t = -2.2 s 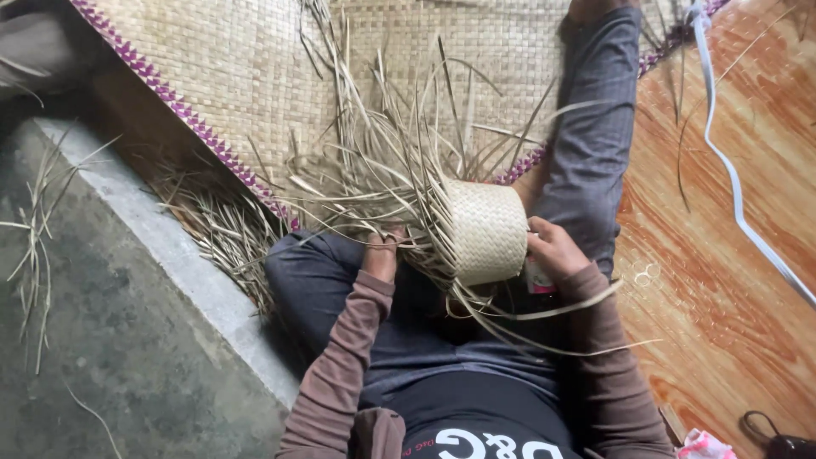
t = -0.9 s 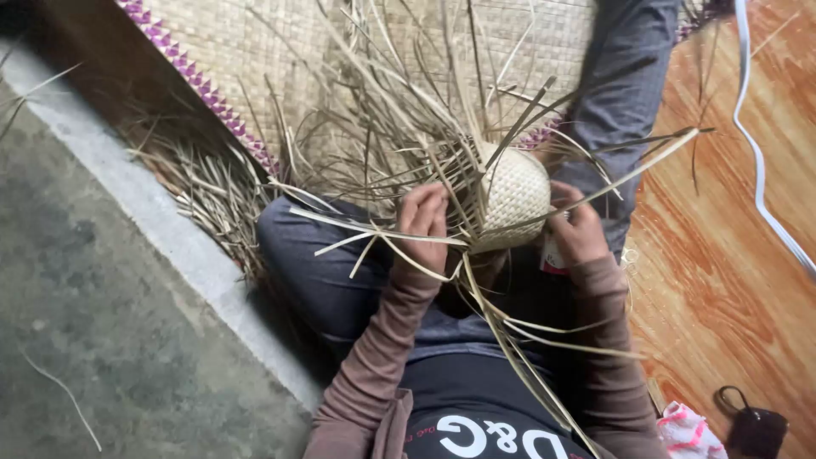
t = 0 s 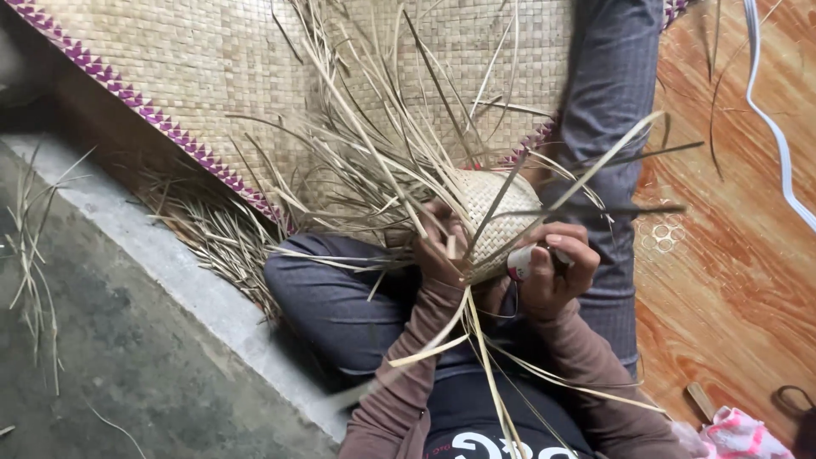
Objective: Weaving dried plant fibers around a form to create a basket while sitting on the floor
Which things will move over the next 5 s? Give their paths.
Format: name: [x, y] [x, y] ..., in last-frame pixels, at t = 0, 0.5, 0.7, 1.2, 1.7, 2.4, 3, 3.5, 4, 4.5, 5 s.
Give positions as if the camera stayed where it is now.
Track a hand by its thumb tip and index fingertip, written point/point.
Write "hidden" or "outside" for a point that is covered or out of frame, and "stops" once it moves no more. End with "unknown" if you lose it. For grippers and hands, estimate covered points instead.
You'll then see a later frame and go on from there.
small dark bottle with white label: [533, 261] [527, 218] [564, 260] [531, 246] [527, 241] [525, 245] hidden hidden hidden [525, 221] [597, 245]
right hand: [536, 252]/[551, 243] [528, 176]/[538, 174] [557, 230]/[562, 226] [497, 231]/[511, 223] [492, 230]/[502, 217] [486, 244]/[496, 220] [483, 247]/[493, 221] [489, 251]/[497, 224] [483, 266]/[490, 232] [490, 256]/[496, 229] [654, 210]/[612, 193]

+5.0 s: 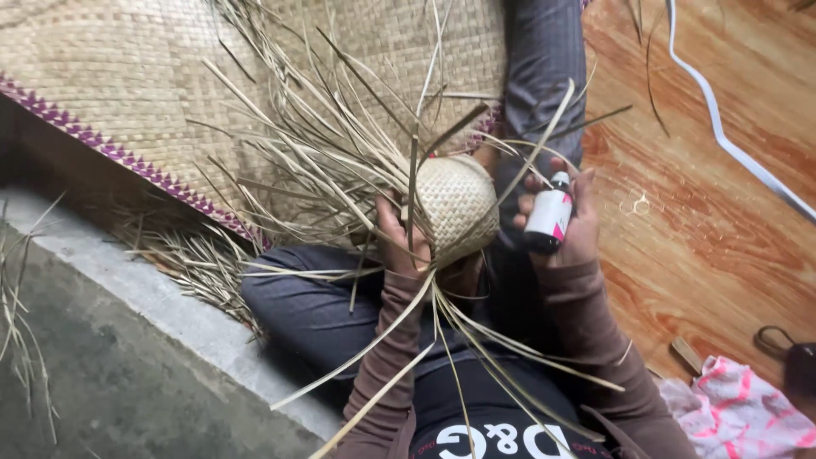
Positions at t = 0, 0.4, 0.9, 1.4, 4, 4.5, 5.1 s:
partly woven basket with loose fibers: [453, 208] [448, 206] [443, 210] [449, 214] [434, 192] stops
small dark bottle with white label: [549, 215] [502, 211] [484, 171] [479, 150] hidden hidden [510, 89]
left hand: [415, 200]/[405, 187] [417, 203]/[405, 198] [410, 214]/[405, 213] [402, 210]/[403, 217] [271, 320]/[270, 313] [294, 281]/[273, 270] [262, 286]/[237, 289]
right hand: [594, 174]/[554, 164] [506, 200]/[515, 190] [474, 156]/[510, 117] [459, 136]/[492, 103] unknown

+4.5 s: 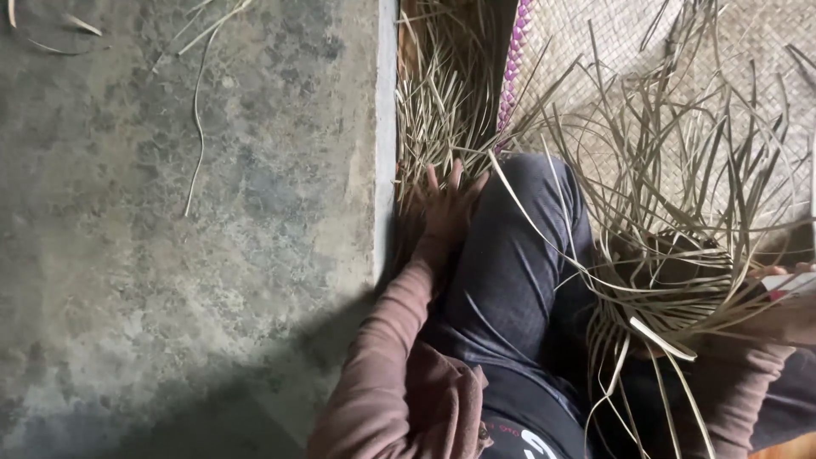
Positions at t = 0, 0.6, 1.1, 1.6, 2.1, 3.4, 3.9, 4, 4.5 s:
partly woven basket with loose fibers: [673, 283] [673, 283] [673, 283] [674, 283] [679, 297] [685, 288] [655, 295] [659, 300] [662, 299]
small dark bottle with white label: hidden [779, 287] [783, 282] [780, 299] [815, 321] outside outside outside outside
left hand: [476, 196]/[489, 175] [449, 169]/[436, 148] [605, 257]/[616, 250] [678, 243]/[679, 226] [717, 254]/[713, 247] [695, 281]/[724, 291] [653, 253]/[658, 248] [659, 254]/[666, 251] [659, 267]/[663, 268]

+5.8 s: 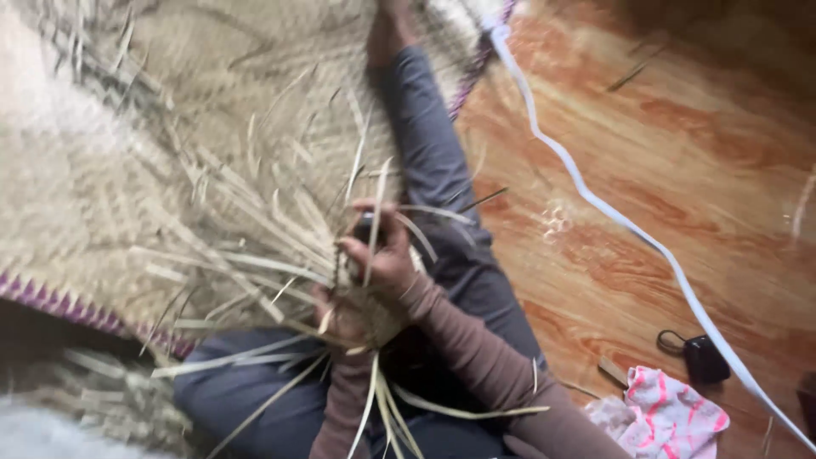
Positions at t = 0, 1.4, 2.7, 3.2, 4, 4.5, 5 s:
partly woven basket with loose fibers: [372, 296] [359, 296] [374, 290] [369, 283] [377, 276] [372, 277] [363, 279]
small dark bottle with white label: [362, 242] [555, 203] [341, 255] [342, 287] [393, 334] [403, 333] [360, 283]
left hand: [341, 289]/[346, 278] [325, 294]/[317, 281] [351, 290]/[346, 277] [347, 280]/[343, 278] [338, 284]/[341, 283] stops
right hand: [341, 244]/[357, 207] [594, 175]/[588, 135] [351, 232]/[349, 228] [350, 266]/[351, 275] [368, 334]/[375, 318] [386, 319]/[394, 306] [354, 261]/[363, 271]

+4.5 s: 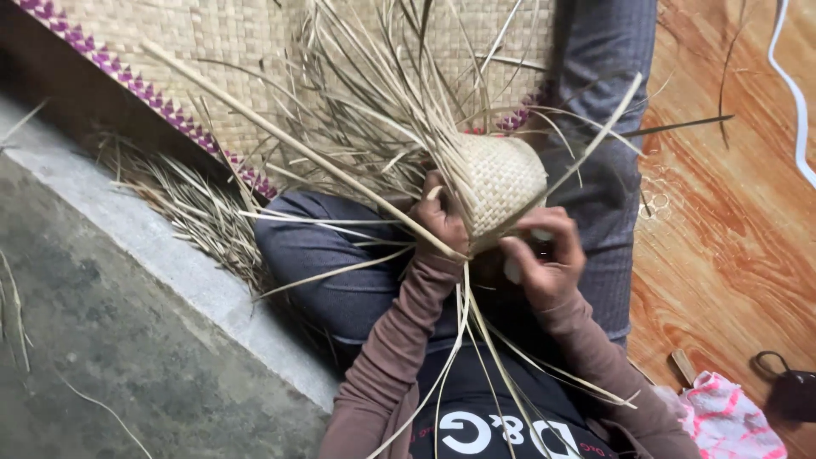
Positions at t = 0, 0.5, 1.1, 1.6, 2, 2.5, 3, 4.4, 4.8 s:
partly woven basket with loose fibers: [497, 185] [487, 184] [495, 186] [490, 189] [476, 189] [481, 192] [483, 191] [493, 194] [498, 190]
small dark bottle with white label: [524, 259] [511, 188] [561, 210] [568, 182] [522, 121] [493, 141] [496, 153] [542, 188] [563, 200]
right hand: [508, 238]/[524, 226] [514, 160]/[519, 175] [572, 188]/[572, 187] [572, 141]/[570, 150] [527, 79]/[533, 79] [496, 121]/[503, 117] [517, 115]/[524, 111] [570, 133]/[567, 143] [587, 155]/[579, 169]

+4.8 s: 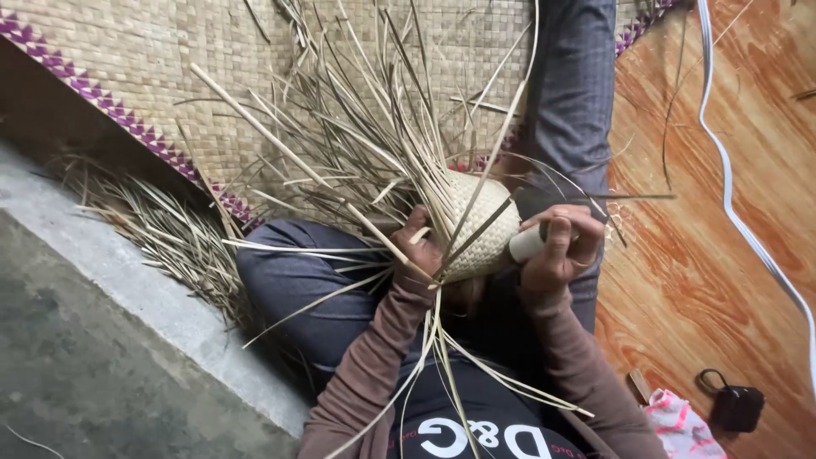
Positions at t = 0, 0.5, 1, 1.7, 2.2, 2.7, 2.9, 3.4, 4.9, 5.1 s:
partly woven basket with loose fibers: [474, 224] [473, 225] [471, 224] [463, 230] [458, 227] [455, 227] [457, 228] [458, 229] [474, 225] [474, 223]
small dark bottle with white label: [535, 240] [518, 258] [505, 272] [558, 245] [524, 188] [494, 194] [516, 225] [498, 229] [495, 262] [488, 261]
left hand: [443, 219]/[440, 222] [438, 215]/[437, 219] [434, 215]/[432, 210] [399, 210]/[412, 208] [411, 203]/[419, 199] [417, 197]/[421, 202] [415, 199]/[422, 205] [426, 205]/[427, 216] [444, 206]/[441, 204] [441, 207]/[440, 205]
right hand: [555, 202]/[549, 213] [535, 226]/[527, 232] [509, 251]/[509, 258] [584, 218]/[582, 217] [537, 155]/[538, 154] [501, 145]/[504, 143] [530, 182]/[530, 188] [509, 194]/[511, 198] [461, 257]/[482, 239] [455, 263]/[476, 241]

